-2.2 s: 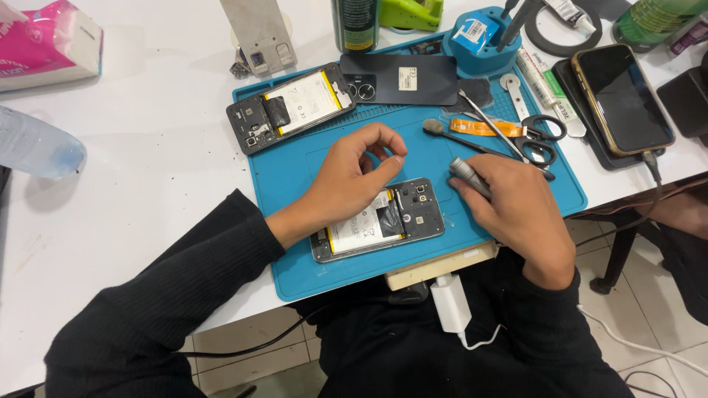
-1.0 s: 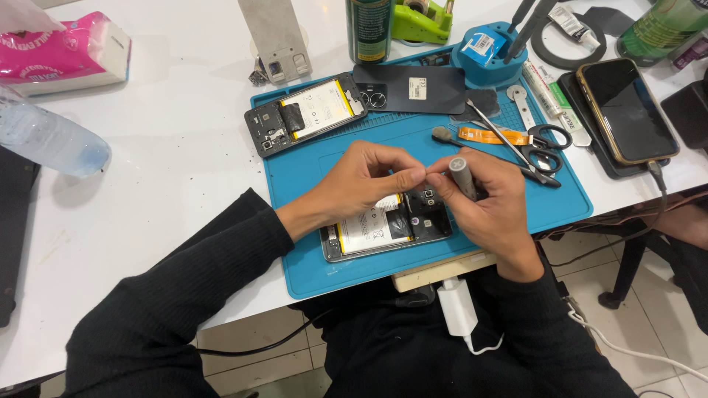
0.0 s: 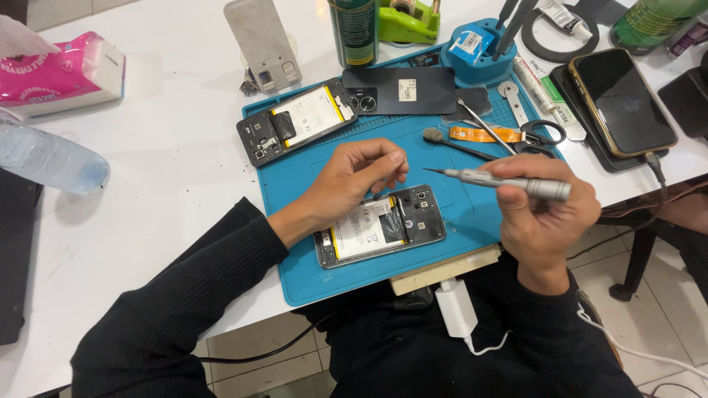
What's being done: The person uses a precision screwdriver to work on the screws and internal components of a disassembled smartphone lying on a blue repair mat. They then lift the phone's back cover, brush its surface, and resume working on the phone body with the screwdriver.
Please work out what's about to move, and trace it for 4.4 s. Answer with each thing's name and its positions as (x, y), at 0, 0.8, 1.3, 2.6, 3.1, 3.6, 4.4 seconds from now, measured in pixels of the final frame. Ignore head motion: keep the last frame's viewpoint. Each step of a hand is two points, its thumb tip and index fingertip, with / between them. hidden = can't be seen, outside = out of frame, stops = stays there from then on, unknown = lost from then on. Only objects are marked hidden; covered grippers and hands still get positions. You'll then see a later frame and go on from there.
silver precision screwdriver: (503, 182) (488, 182) (479, 192) (460, 212) (468, 215) stops
left hand: (397, 157)/(405, 175) (404, 170)/(412, 178) (426, 232)/(430, 224) (432, 244)/(439, 225) (395, 140)/(411, 160) (395, 139)/(411, 164) (400, 152)/(411, 174)
right hand: (503, 192)/(503, 173) (481, 187)/(485, 169) (462, 203)/(515, 157) (455, 222)/(469, 196) (453, 227)/(474, 193) (459, 219)/(483, 187) (452, 224)/(481, 194)

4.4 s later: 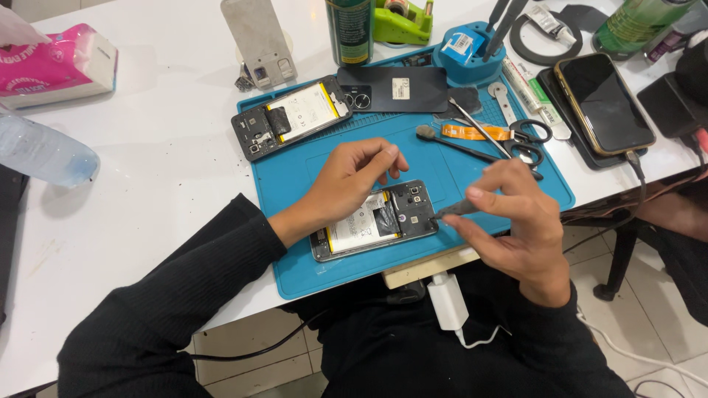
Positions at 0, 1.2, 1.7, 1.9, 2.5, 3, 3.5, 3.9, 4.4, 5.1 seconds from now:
silver precision screwdriver: (458, 209) (466, 217) (448, 227) (454, 218) (456, 218) (433, 200) (372, 243) (408, 237) (403, 258) (384, 267)
opened smartphone body with exposed battery: (373, 221) (346, 207) (340, 214) (349, 206) (355, 190) stops
left hand: (393, 150)/(403, 173) (385, 220)/(356, 165) (382, 208)/(339, 153) (389, 212)/(369, 141) (333, 266)/(324, 244) (318, 275)/(312, 267) (358, 250)/(352, 236) (314, 247)/(323, 223) (326, 245)/(329, 233) (335, 256)/(335, 241)
right hand: (444, 221)/(472, 190) (451, 232)/(454, 216) (445, 243)/(449, 221) (451, 234)/(453, 217) (456, 225)/(449, 210) (426, 207)/(422, 192) (372, 257)/(362, 236) (401, 249)/(401, 230) (406, 274)/(392, 255) (396, 285)/(379, 268)

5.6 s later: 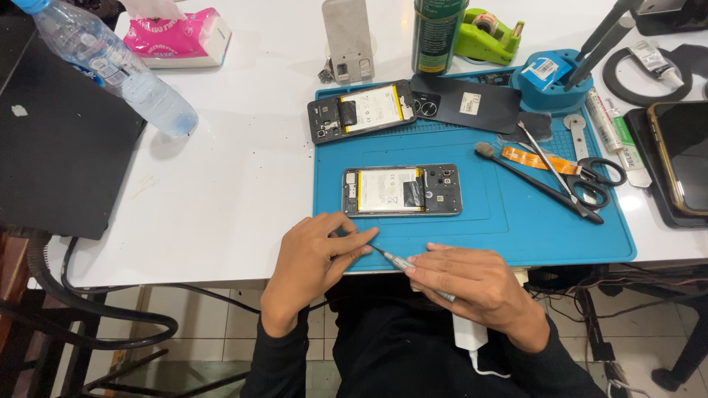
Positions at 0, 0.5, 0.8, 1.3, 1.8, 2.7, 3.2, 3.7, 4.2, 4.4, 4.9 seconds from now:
silver precision screwdriver: (414, 272) (412, 274) (413, 276) (413, 271) (409, 269) (445, 237) (445, 240) (447, 238) (447, 235) (449, 239) (457, 238)
left hand: (370, 250)/(378, 232) (364, 256)/(373, 236) (361, 258)/(369, 236) (365, 259)/(371, 237) (366, 260)/(370, 239) (362, 249)/(364, 248) (329, 256)/(332, 254) (328, 199)/(343, 189) (375, 140)/(393, 119) (381, 156)/(386, 135) (389, 150)/(398, 132)
right hand: (418, 289)/(407, 269) (413, 287)/(405, 271) (414, 289)/(407, 272) (408, 281)/(412, 268) (410, 279)/(405, 267) (444, 244)/(449, 229) (441, 246)/(448, 231) (442, 243)/(447, 227) (443, 244)/(448, 226) (443, 245)/(447, 228) (447, 242)/(454, 225)

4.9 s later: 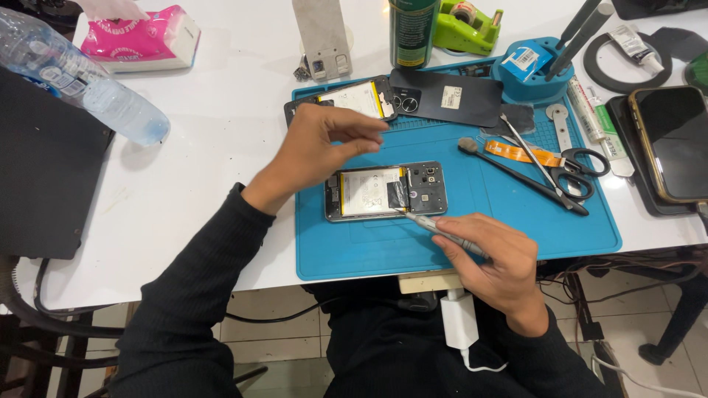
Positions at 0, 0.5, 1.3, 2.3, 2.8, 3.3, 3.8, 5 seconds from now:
silver precision screwdriver: (445, 233) (445, 230) (454, 234) (447, 234) (450, 234) (448, 234) (468, 203) (603, 173)
small clear plastic strip: hidden hidden hidden (370, 174) (367, 146) hidden hidden hidden
left hand: (372, 146)/(381, 128) (376, 147)/(378, 143) (365, 139)/(368, 128) (364, 152)/(357, 148) (359, 144)/(362, 135) (354, 144)/(360, 141) (400, 198)/(392, 187) (344, 142)/(344, 140)
right hand: (435, 238)/(441, 220) (435, 236)/(441, 217) (445, 238)/(453, 222) (439, 239)/(445, 221) (440, 239)/(447, 221) (440, 238)/(447, 220) (456, 211)/(469, 179) (566, 162)/(578, 157)

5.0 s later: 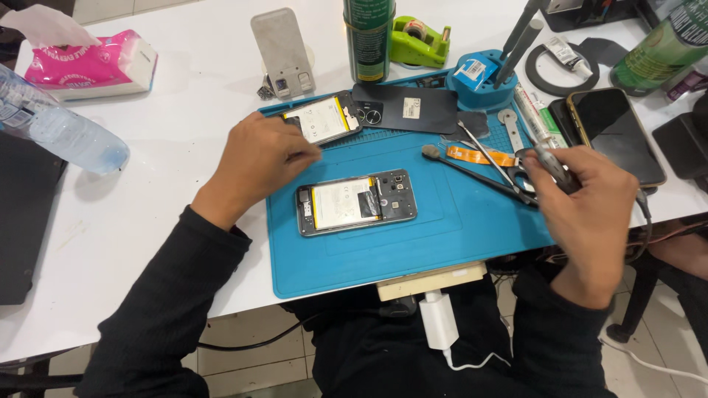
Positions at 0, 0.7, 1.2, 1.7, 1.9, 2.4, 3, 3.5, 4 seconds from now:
silver precision screwdriver: (554, 169) (482, 170) (479, 162) (488, 156) (496, 160) (478, 180) (433, 219) (472, 174) (434, 230)
dark phone back cover: (405, 108) (405, 108) (400, 109) (409, 112) (429, 80) (376, 156) (380, 170) (378, 172) (371, 168)
black-handled cleaning brush: (480, 177) (465, 162) (460, 154) (472, 138) (475, 135) (436, 160) (398, 202) (449, 139) (398, 216)
left hand: (313, 157)/(313, 155) (316, 156)/(286, 157) (394, 142)/(382, 68) (397, 128)/(389, 86) (404, 100)/(391, 85) (349, 132)/(388, 117) (333, 132)/(386, 136) (341, 136)/(394, 140) (335, 130)/(389, 141)
right hand: (522, 162)/(531, 156) (479, 176)/(484, 165) (465, 162)/(472, 153) (470, 151)/(476, 143) (474, 151)/(480, 142) (446, 177)/(440, 162) (421, 228)/(388, 191) (448, 171)/(442, 137) (417, 234)/(390, 205)

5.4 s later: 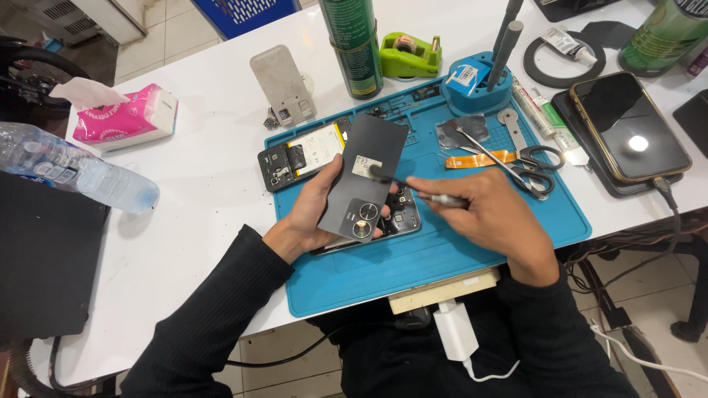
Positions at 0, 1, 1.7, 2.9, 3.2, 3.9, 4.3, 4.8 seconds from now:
silver precision screwdriver: (447, 200) (467, 183) (435, 225) (422, 218) (424, 215) (426, 213) (431, 218) (434, 225)
dark phone back cover: (364, 177) (367, 171) (331, 151) (350, 163) (337, 153) (337, 153) (331, 150) (343, 152)
black-handled cleaning brush: (419, 189) (435, 158) (395, 211) (397, 199) (397, 196) (403, 193) (404, 200) (405, 213)
left hand: (336, 154)/(386, 166) (337, 147)/(392, 153) (296, 134)/(352, 129) (314, 137)/(368, 141) (302, 133)/(357, 134) (303, 135)/(358, 135) (297, 133)/(352, 134) (314, 134)/(364, 140)
right hand: (432, 207)/(410, 177) (443, 181)/(431, 149) (413, 234)/(389, 206) (418, 223)/(387, 194) (419, 220)/(389, 191) (426, 216)/(395, 185) (421, 224)/(395, 193) (429, 234)/(396, 203)

